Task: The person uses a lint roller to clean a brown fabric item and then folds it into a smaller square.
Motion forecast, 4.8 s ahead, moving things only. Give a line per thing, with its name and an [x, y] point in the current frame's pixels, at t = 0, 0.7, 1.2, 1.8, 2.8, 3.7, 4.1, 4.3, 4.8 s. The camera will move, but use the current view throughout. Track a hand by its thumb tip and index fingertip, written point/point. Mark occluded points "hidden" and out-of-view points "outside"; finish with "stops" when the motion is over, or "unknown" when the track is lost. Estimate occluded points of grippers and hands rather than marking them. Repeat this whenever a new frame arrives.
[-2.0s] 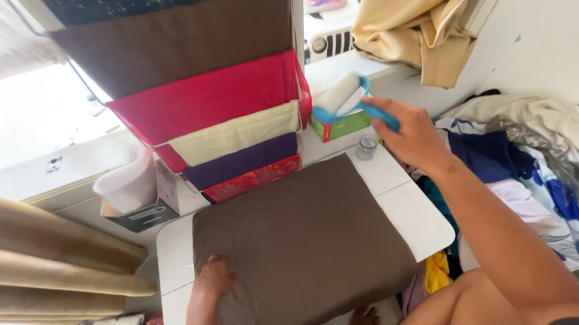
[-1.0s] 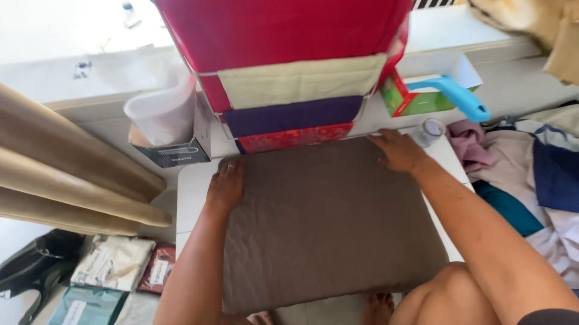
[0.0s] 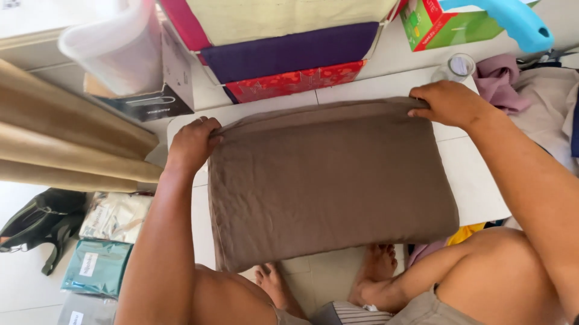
brown fabric: [330, 181] [331, 213] [331, 211] [323, 200] [317, 173] stops
left hand: [217, 140]/[216, 130] [218, 251]/[225, 233] [215, 193]/[224, 174] [219, 180]/[222, 176] [233, 171]/[233, 143] [257, 159]/[240, 124] [260, 155]/[244, 126] [257, 151]/[241, 126] [256, 144]/[239, 119]
right hand: [415, 114]/[420, 105] [448, 213]/[436, 200] [418, 166]/[409, 145] [409, 144]/[406, 140] [385, 137]/[377, 112] [363, 135]/[370, 94] [371, 124]/[378, 92] [371, 127]/[377, 95] [368, 128]/[376, 94]

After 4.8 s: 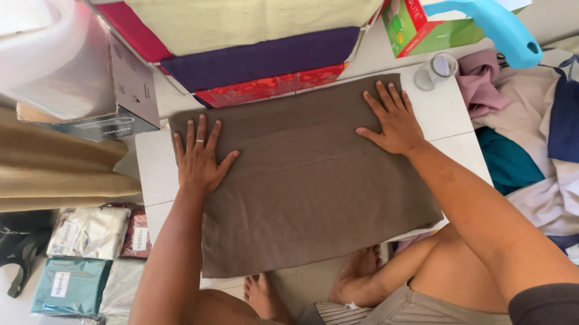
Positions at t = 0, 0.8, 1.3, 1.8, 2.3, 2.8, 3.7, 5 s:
blue lint roller: [489, 18] [489, 18] [567, 57] [407, 115] [405, 114] [408, 90] [427, 173] [449, 182]
left hand: [238, 151]/[218, 123] [248, 204]/[241, 171] [241, 210]/[237, 188] [241, 203]/[231, 171] [242, 203]/[231, 178] [243, 200]/[232, 176] [272, 220]/[270, 191] [432, 232]/[422, 227]
right hand: [357, 130]/[366, 93] [511, 4]/outside [563, 125]/outside [413, 137]/[421, 115] [414, 127]/[416, 113] [416, 113]/[417, 95] [444, 198]/[437, 171] [428, 222]/[440, 208]

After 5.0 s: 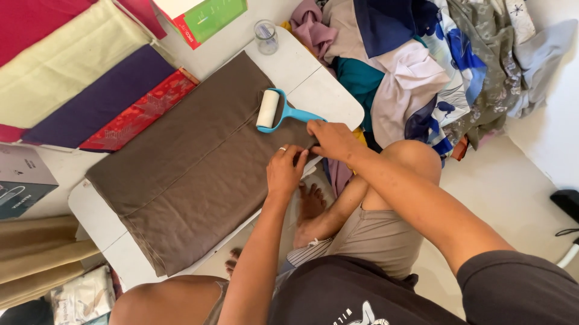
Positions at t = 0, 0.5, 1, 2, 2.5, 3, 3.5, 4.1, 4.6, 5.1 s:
blue lint roller: [281, 111] [281, 111] [281, 111] [281, 111] [268, 130] [181, 201] [129, 240] [221, 166] [277, 126] [167, 244]
left hand: [307, 153]/[301, 154] [278, 157]/[270, 151] [249, 170]/[227, 158] [205, 218]/[172, 213] [173, 251]/[160, 236] [143, 255]/[131, 247] [129, 251]/[117, 236] [169, 248]/[149, 235] [165, 246]/[150, 235] [125, 258]/[115, 237]
right hand: [314, 149]/[314, 133] [325, 142]/[322, 133] [335, 141]/[330, 134] [315, 147]/[322, 140] [296, 127]/[278, 117] [201, 190]/[193, 187] [154, 228]/[141, 224] [245, 157]/[231, 153] [296, 117]/[283, 113] [189, 232]/[179, 229]

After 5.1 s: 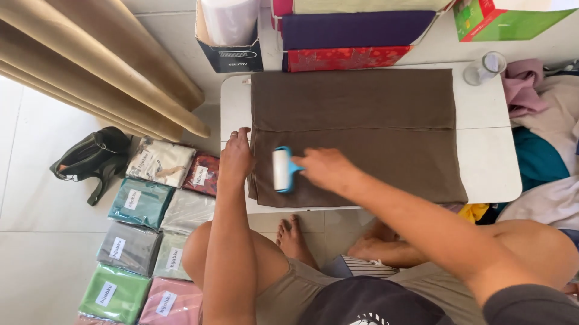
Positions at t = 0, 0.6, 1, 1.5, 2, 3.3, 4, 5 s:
blue lint roller: [287, 169] [363, 168] [473, 170] [338, 179] [274, 185] [483, 187] [469, 163] [451, 83]
left hand: [243, 153]/[247, 131] [255, 164]/[256, 151] [249, 172]/[254, 150] [245, 157]/[248, 150] [251, 173]/[258, 160] [263, 179]/[257, 159] [283, 159]/[278, 136] [281, 161]/[277, 138]
right hand: [305, 172]/[296, 164] [384, 176]/[371, 163] [506, 179]/[485, 163] [359, 185]/[348, 174] [296, 193]/[285, 180] [509, 198]/[496, 181] [481, 177]/[479, 167] [461, 95]/[462, 85]

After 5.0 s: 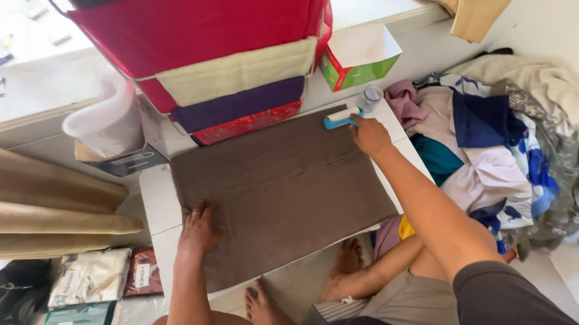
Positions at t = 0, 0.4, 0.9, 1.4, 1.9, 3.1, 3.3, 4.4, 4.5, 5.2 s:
blue lint roller: [344, 118] [380, 196] [334, 146] [325, 127] [362, 218] [232, 216] [196, 231] [330, 196] [301, 213] [252, 249]
left hand: [221, 231]/[212, 208] [221, 229]/[211, 206] [221, 229]/[210, 207] [222, 229]/[213, 209] [221, 227]/[212, 207] [173, 244]/[176, 217] [172, 243]/[172, 214] [196, 225]/[194, 223] [196, 233]/[196, 221] [195, 224]/[194, 230]
right hand: [354, 126]/[352, 117] [392, 209]/[389, 198] [343, 157]/[343, 145] [331, 142]/[332, 129] [369, 239]/[367, 222] [248, 213]/[239, 214] [212, 228]/[200, 230] [350, 191]/[336, 192] [319, 206]/[306, 210] [273, 250]/[258, 248]

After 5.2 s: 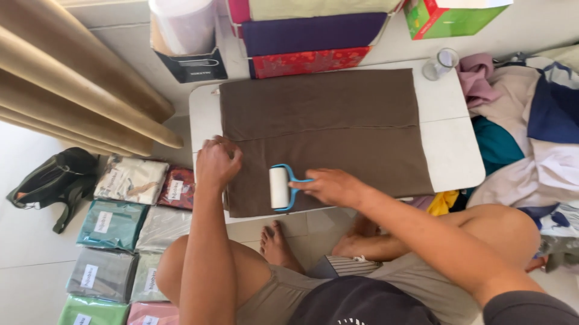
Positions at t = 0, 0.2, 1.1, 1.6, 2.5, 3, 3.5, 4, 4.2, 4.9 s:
blue lint roller: [287, 187] [346, 180] [384, 104] [246, 116] [361, 83] [244, 99] [273, 113] outside outside hidden
brown fabric: [323, 140] [323, 140] [323, 140] [323, 140] [323, 140] [323, 140] [323, 140] [323, 140] [323, 140] [311, 138]
left hand: [239, 150]/[235, 156] [233, 156]/[228, 156] [255, 163]/[245, 146] [232, 148]/[222, 119] [246, 159]/[239, 140] [237, 144]/[240, 140] [244, 152]/[245, 144] [263, 162]/[258, 144] [288, 185]/[269, 156] [241, 221]/[244, 204]
right hand: [308, 193]/[293, 187] [371, 187]/[353, 181] [404, 103]/[393, 99] [264, 116]/[252, 112] [380, 83]/[369, 79] [261, 93]/[249, 91] [300, 117]/[288, 106] [513, 1]/outside [487, 4]/outside [411, 198]/[395, 179]

